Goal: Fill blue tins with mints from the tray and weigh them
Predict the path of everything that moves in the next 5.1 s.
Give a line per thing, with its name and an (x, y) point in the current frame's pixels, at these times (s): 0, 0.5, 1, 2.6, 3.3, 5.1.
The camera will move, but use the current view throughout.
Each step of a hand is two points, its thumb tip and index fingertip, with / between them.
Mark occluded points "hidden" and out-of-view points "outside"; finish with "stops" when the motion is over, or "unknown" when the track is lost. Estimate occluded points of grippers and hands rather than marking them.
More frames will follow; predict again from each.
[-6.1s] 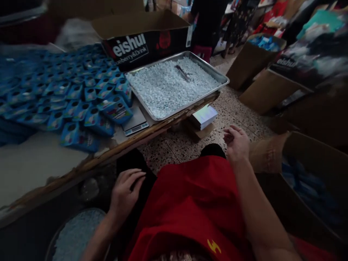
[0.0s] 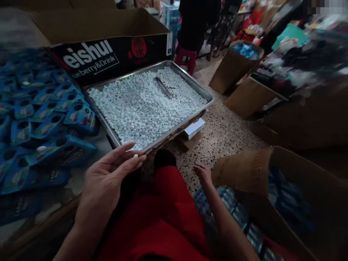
blue mint tin: (82, 119) (82, 119) (82, 119) (82, 119) (82, 119) (48, 157)
couple of white mints: (136, 156) (142, 139) hidden hidden hidden hidden
left hand: (143, 156)/(135, 145) (146, 139)/(140, 125) (132, 216)/(134, 203) unknown
right hand: (196, 166)/(196, 165) (193, 177)/(191, 175) (189, 187)/(189, 180) outside (163, 175)/(162, 162) (73, 147)/(70, 147)

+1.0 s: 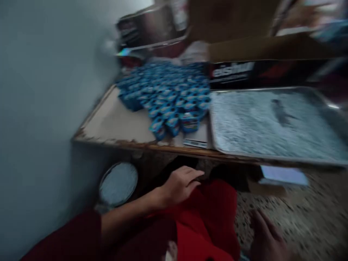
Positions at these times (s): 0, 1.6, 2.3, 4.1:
blue mint tin: (190, 122) (190, 122) (190, 122) (182, 116)
right hand: (247, 216)/(248, 211) (157, 177)/(155, 173) (246, 179)/(248, 168) (199, 117)/(196, 116)

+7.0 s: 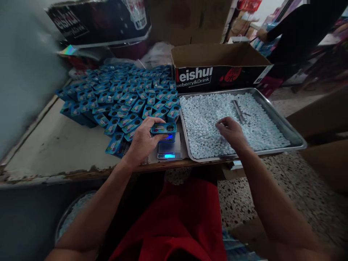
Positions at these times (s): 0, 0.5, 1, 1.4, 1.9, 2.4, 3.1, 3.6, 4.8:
blue mint tin: (164, 132) (167, 134) (167, 135) (167, 136) (166, 135) (166, 135) (166, 135) (167, 135) (199, 115)
handful of white mints: (222, 125) (221, 131) (215, 127) (206, 128) (184, 119) (183, 119) (181, 118) (191, 111) (200, 125)
left hand: (167, 134)/(165, 124) (169, 136)/(168, 126) (168, 137)/(167, 128) (170, 138)/(168, 128) (152, 133)/(146, 119) (149, 131)/(144, 119) (160, 141)/(153, 125) (166, 140)/(162, 130) (195, 114)/(202, 113)
right hand: (217, 125)/(219, 125) (218, 127)/(221, 123) (212, 122)/(215, 120) (202, 121)/(203, 121) (177, 119)/(178, 120) (178, 118)/(178, 118) (175, 118)/(176, 118) (185, 113)/(185, 113) (207, 117)/(201, 115)

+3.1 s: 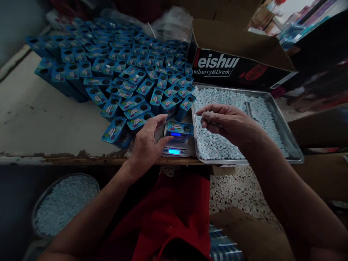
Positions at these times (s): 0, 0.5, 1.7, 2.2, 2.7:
blue mint tin: (179, 130) (178, 130) (223, 114) (186, 125) (184, 129)
handful of white mints: (207, 115) (220, 109) (213, 123) hidden hidden
left hand: (172, 136)/(167, 116) (177, 135)/(173, 123) (217, 112)/(226, 112) (186, 129)/(176, 115) (165, 126)/(156, 107)
right hand: (200, 114)/(200, 114) (211, 110)/(211, 109) (223, 116)/(217, 113) (228, 111)/(224, 113) (220, 131)/(220, 126)

